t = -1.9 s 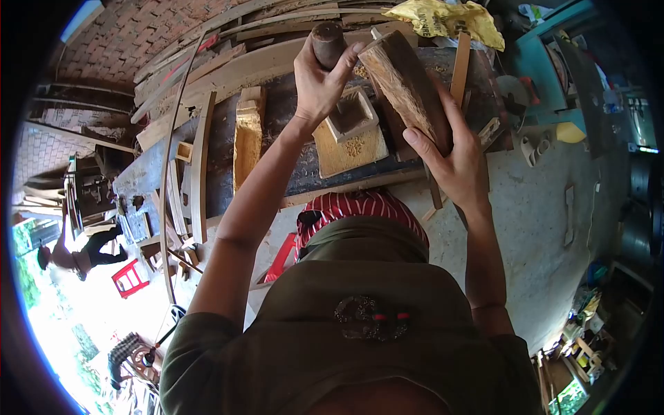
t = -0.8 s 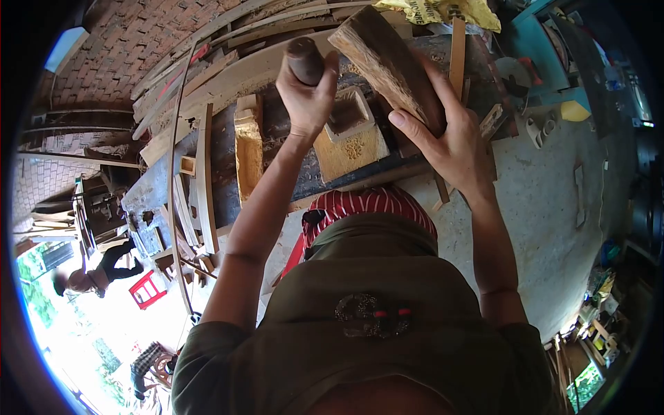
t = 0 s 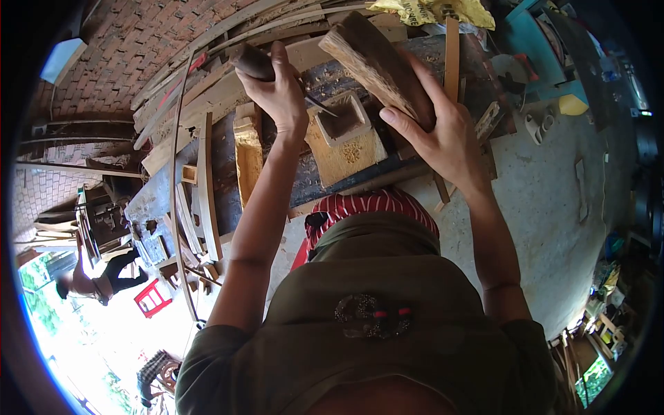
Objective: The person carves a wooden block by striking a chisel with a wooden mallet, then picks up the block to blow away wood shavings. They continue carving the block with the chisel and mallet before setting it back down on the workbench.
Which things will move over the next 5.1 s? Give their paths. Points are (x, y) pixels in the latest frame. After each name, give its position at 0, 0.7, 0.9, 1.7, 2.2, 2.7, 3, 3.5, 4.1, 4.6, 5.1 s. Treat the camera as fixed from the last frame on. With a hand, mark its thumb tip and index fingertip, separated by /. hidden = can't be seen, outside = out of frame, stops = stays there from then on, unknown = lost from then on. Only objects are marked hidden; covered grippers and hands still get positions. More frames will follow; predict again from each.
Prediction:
chisel with dark wooden handle: (272, 75) (290, 81) (298, 76) (268, 83) (300, 88) (281, 78) (295, 87) (306, 107) (300, 100) (293, 77) (308, 71)
long wooden mallet: (386, 75) (390, 77) (404, 55) (373, 72) (375, 53) (350, 59) (350, 72) (314, 74) (369, 85) (400, 106) (398, 104)
left hand: (283, 46)/(266, 55) (311, 59)/(285, 66) (323, 61)/(304, 64) (287, 66)/(279, 70) (325, 80)/(309, 75) (307, 67)/(295, 66) (321, 76)/(309, 74) (331, 96)/(310, 84) (324, 93)/(306, 83) (312, 57)/(306, 70) (339, 55)/(331, 69)
right hand: (386, 112)/(408, 52) (390, 113)/(410, 53) (390, 93)/(409, 19) (373, 110)/(388, 44) (349, 96)/(366, 9) (352, 99)/(365, 22) (354, 114)/(367, 42) (333, 128)/(328, 51) (379, 122)/(392, 61) (400, 140)/(421, 81) (399, 136)/(419, 80)

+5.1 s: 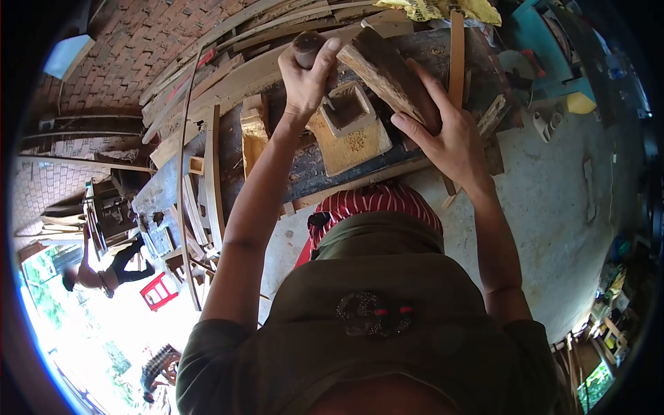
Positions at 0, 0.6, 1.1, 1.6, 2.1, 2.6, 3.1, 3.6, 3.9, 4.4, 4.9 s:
chisel with dark wooden handle: (309, 56) (327, 68) (323, 64) (295, 59) (288, 61) (306, 81) (316, 81) (280, 68) (302, 69) (284, 79) (218, 163)
long wooden mallet: (396, 85) (374, 51) (385, 52) (379, 54) (389, 65) (321, 56) (338, 35) (396, 60) (401, 60) (418, 64) (419, 103)
left hand: (338, 39)/(332, 54) (351, 64)/(342, 51) (348, 61)/(341, 63) (317, 51)/(316, 59) (302, 48)/(300, 56) (328, 75)/(297, 62) (344, 93)/(318, 79) (304, 62)/(287, 62) (325, 71)/(308, 69) (306, 78)/(292, 75) (199, 156)/(202, 156)
right hand: (397, 115)/(417, 62) (377, 93)/(389, 32) (381, 91)/(402, 25) (377, 89)/(392, 31) (390, 97)/(407, 44) (342, 92)/(340, 35) (335, 85)/outside (390, 93)/(411, 34) (389, 91)/(409, 31) (401, 74)/(419, 38) (397, 96)/(403, 52)

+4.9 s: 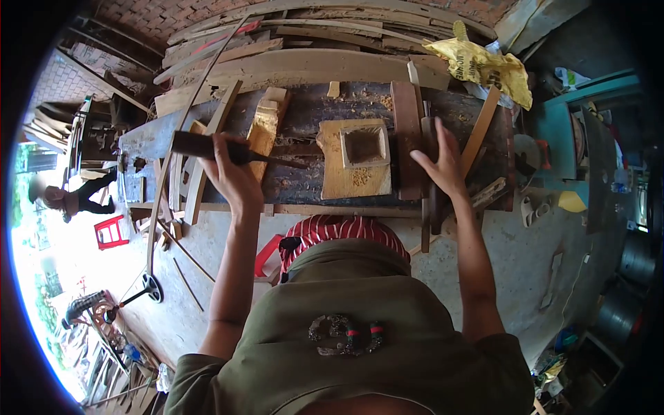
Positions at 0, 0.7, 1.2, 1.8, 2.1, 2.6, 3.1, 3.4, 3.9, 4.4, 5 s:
chisel with dark wooden handle: (230, 151) (196, 195) (224, 156) (325, 99) (325, 91) (333, 91) (370, 90) (388, 97) (387, 85) (358, 66) (391, 88)
long wooden mallet: (433, 166) (441, 155) (441, 155) (441, 155) (441, 155) (441, 155) (436, 164) (437, 163) (392, 87) (424, 122) (457, 123)
hollowed square wooden block: (364, 145) (387, 145) (357, 145) (364, 148) stops
left hand: (214, 137)/(216, 137) (183, 186)/(188, 185) (210, 138)/(218, 141) (334, 100)/(328, 85) (356, 82)/(324, 80) (332, 72)/(336, 78) (407, 92)/(385, 90) (423, 104)/(399, 93) (409, 88)/(399, 68) (386, 70)/(374, 75) (412, 91)/(403, 80)
right hand: (416, 152)/(440, 116) (409, 137)/(395, 149) (367, 172)/(376, 123) (422, 166)/(441, 148) (424, 165)/(443, 147) (427, 164)/(449, 149) (424, 164)/(446, 145) (429, 156)/(449, 140) (425, 105)/(445, 57) (444, 113)/(457, 79) (475, 98)/(463, 71)

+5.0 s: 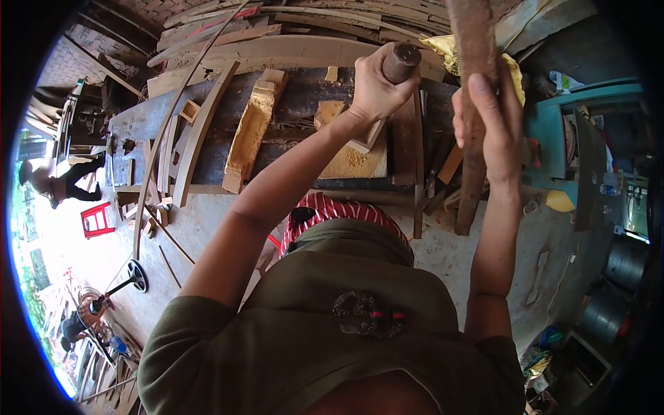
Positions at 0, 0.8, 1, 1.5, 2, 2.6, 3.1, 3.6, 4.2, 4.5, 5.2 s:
chisel with dark wooden handle: (398, 66) (399, 58) (403, 58) (391, 60) (359, 46) (383, 42) (386, 49) (352, 59) (344, 70) (339, 50) (359, 50)
long wooden mallet: (477, 78) (479, 58) (513, 67) (486, 52) (445, 51) (471, 69) (465, 32) (520, 53) (481, 43) (475, 37) (428, 11)
left hand: (418, 70)/(410, 60) (424, 61)/(415, 50) (422, 65)/(410, 58) (409, 67)/(399, 64) (383, 47)/(374, 53) (404, 54)/(390, 52) (410, 56)/(396, 52) (377, 58)/(370, 63) (370, 64)/(362, 68) (369, 46)/(363, 54) (387, 50)/(371, 49)
right hand: (484, 72)/(470, 52) (447, 58)/(454, 19) (480, 46)/outside (456, 57)/(461, 10) (443, 51)/(454, 27) (468, 6)/outside (445, 42)/(451, 7) (491, 47)/outside (451, 39)/(451, 8) (443, 31)/(435, 7) (409, 30)/outside

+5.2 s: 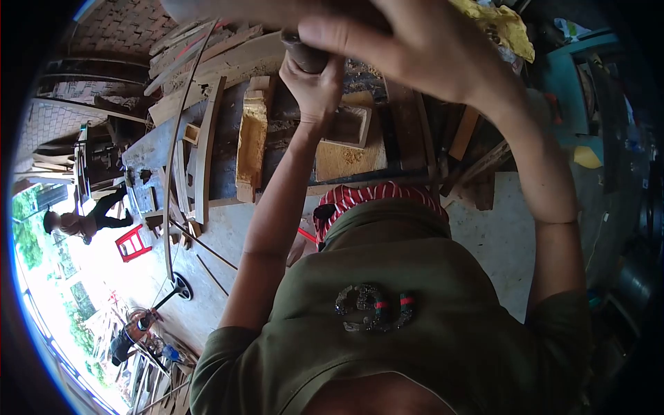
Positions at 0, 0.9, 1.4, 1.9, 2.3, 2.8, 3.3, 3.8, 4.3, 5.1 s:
chisel with dark wooden handle: (307, 56) (259, 79) (283, 52) (293, 43) (296, 37) (317, 51) (298, 59) (304, 54) (338, 41) (300, 44)
long wooden mallet: (311, 10) (392, 34) (388, 38) (405, 25) outside (443, 11) (410, 21) (412, 23) (485, 76) (443, 39)
left hand: (337, 46)/(321, 50) (271, 52)/(266, 67) (306, 36)/(299, 48) (321, 32)/(314, 42) (325, 30)/(315, 38) (340, 50)/(330, 56) (322, 43)/(318, 54) (333, 42)/(326, 49) (365, 42)/(351, 48) (328, 34)/(320, 43)
right hand: (317, 36)/outside (377, 43)/(373, 2) (375, 59)/(376, 10) (380, 33)/outside (314, 3)/outside outside outside (369, 0)/outside outside (411, 27)/outside

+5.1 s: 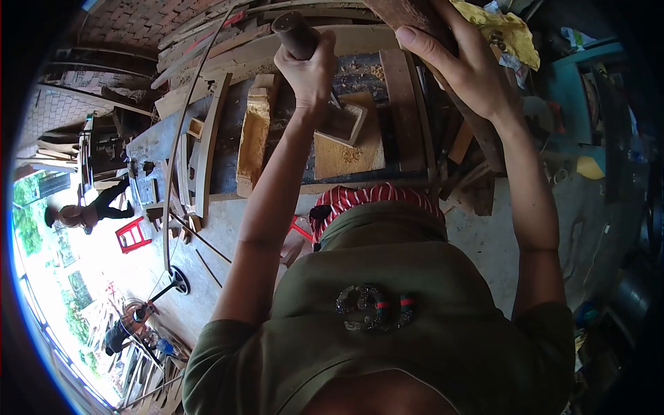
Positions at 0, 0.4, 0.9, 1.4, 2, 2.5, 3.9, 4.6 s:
chisel with dark wooden handle: (301, 43) (341, 57) (341, 45) (323, 58) (331, 45) (345, 58) (317, 58) (289, 131)
long wooden mallet: (434, 36) (357, 24) (415, 25) (416, 38) (437, 49) (369, 21) (403, 23) (410, 88)
left hand: (328, 33)/(320, 42) (371, 50)/(355, 54) (370, 52)/(360, 58) (347, 53)/(341, 61) (359, 43)/(346, 54) (373, 52)/(362, 52) (342, 53)/(338, 65) (318, 121)/(316, 107)
right hand: (400, 23)/outside (369, 43)/outside (393, 43)/outside (392, 50)/outside outside (371, 47)/outside (390, 51)/outside (406, 101)/(415, 67)

